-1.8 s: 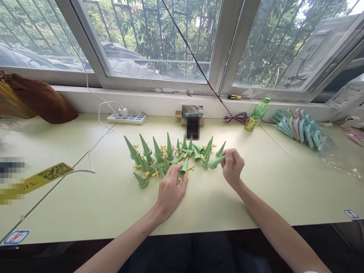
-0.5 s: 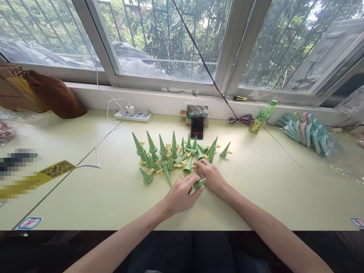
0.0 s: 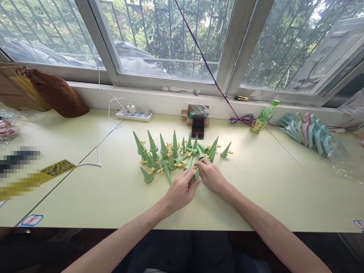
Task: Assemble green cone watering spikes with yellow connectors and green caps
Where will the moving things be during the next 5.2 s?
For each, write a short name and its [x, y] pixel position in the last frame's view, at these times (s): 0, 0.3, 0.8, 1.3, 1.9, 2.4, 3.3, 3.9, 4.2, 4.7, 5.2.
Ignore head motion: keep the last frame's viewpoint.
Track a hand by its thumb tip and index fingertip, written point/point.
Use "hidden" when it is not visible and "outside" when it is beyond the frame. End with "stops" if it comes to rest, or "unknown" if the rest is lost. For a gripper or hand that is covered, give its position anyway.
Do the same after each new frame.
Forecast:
green cone watering spike: [196, 176] [195, 175] [191, 171] [190, 170] [189, 166] [191, 168] [194, 167] [194, 165] [196, 165] [193, 163] [196, 167]
yellow valve connector: hidden hidden [195, 191] [197, 185] [199, 166] [195, 168] [198, 167] [199, 166] [201, 168] [199, 165] [200, 168]
left hand: [197, 181]/[198, 181] [197, 179]/[196, 181] [193, 176]/[193, 177] [193, 175]/[193, 174] [192, 169]/[193, 166] [194, 169]/[195, 164] [196, 170]/[198, 166] [197, 169]/[197, 167] [198, 172]/[197, 171] [197, 168]/[197, 164] [198, 172]/[198, 170]
right hand: [200, 170]/[194, 168] [200, 169]/[195, 170] [196, 178]/[200, 182] [192, 188]/[194, 187] [200, 165]/[200, 169] [200, 170]/[194, 170] [200, 167]/[199, 170] [202, 166]/[200, 165] [202, 167]/[202, 168] [201, 169]/[199, 164] [201, 167]/[202, 171]

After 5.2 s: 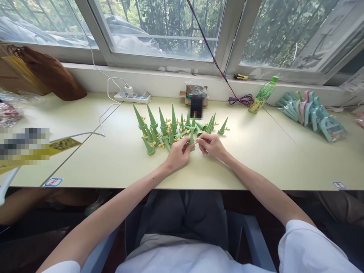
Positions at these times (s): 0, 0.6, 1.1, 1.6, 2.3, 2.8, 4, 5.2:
right hand: [197, 140]/[198, 145] [195, 140]/[201, 149] [194, 141]/[196, 147] [192, 145]/[190, 147] [194, 142]/[200, 151] [199, 135]/[204, 152] [196, 140]/[196, 143] [195, 141]/[199, 152]

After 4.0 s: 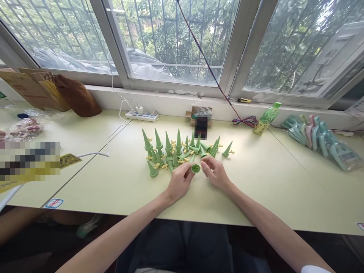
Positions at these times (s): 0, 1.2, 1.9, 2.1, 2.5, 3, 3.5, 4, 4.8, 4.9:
right hand: [202, 163]/[201, 166] [201, 165]/[204, 175] [200, 167]/[199, 165] [199, 169]/[197, 163] [199, 168]/[199, 165] [201, 166]/[201, 169] [201, 163]/[206, 174] [202, 162]/[203, 171] [201, 165]/[202, 173] [201, 165]/[204, 175]

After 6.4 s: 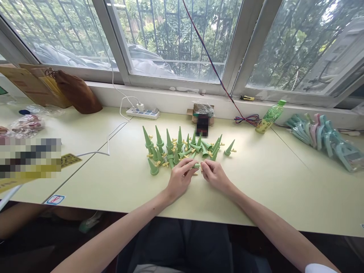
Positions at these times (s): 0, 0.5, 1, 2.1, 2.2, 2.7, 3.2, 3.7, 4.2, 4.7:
green cone watering spike: [196, 166] [197, 167] [196, 171] [195, 172] [194, 173] [184, 162] [179, 161] [190, 171] [195, 175] [194, 171]
yellow valve connector: [201, 165] [201, 164] [200, 167] [199, 168] [198, 168] [188, 156] [184, 158] [198, 169] [202, 175] [200, 168]
left hand: [196, 169]/[201, 164] [193, 161]/[194, 156] [197, 167]/[196, 163] [197, 163]/[197, 163] [197, 163]/[196, 164] [186, 156]/[181, 154] [181, 155]/[176, 153] [194, 170]/[193, 165] [198, 176]/[198, 171] [197, 169]/[194, 165]
right hand: [201, 163]/[204, 173] [203, 162]/[203, 168] [201, 163]/[203, 172] [199, 164]/[202, 174] [199, 164]/[202, 174] [199, 162]/[199, 168] [190, 175]/[185, 172] [196, 172]/[193, 173] [203, 174]/[196, 170] [202, 169]/[198, 167]

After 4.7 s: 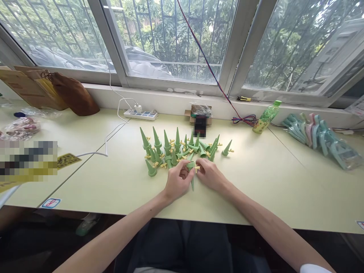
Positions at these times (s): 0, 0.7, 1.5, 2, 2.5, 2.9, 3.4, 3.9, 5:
green cone watering spike: [192, 171] [189, 168] [190, 169] [191, 169] [191, 169] [191, 169] [191, 170] [191, 170] [198, 176]
yellow valve connector: [197, 168] [201, 158] [196, 165] [195, 166] [195, 165] [195, 165] [195, 166] [196, 166] [199, 169]
right hand: [200, 170]/[196, 168] [200, 161]/[199, 158] [196, 165]/[196, 165] [198, 163]/[198, 169] [196, 165]/[196, 166] [196, 165]/[196, 164] [197, 164]/[198, 172] [196, 165]/[196, 168] [200, 161]/[206, 172]

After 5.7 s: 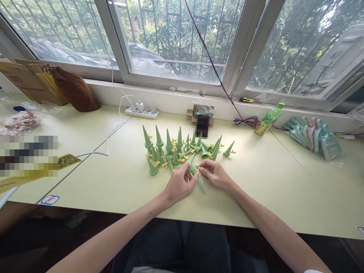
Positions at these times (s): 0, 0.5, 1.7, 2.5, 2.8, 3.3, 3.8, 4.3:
yellow valve connector: [198, 168] [200, 175] stops
right hand: [199, 169]/[199, 171] [199, 168]/[206, 177] stops

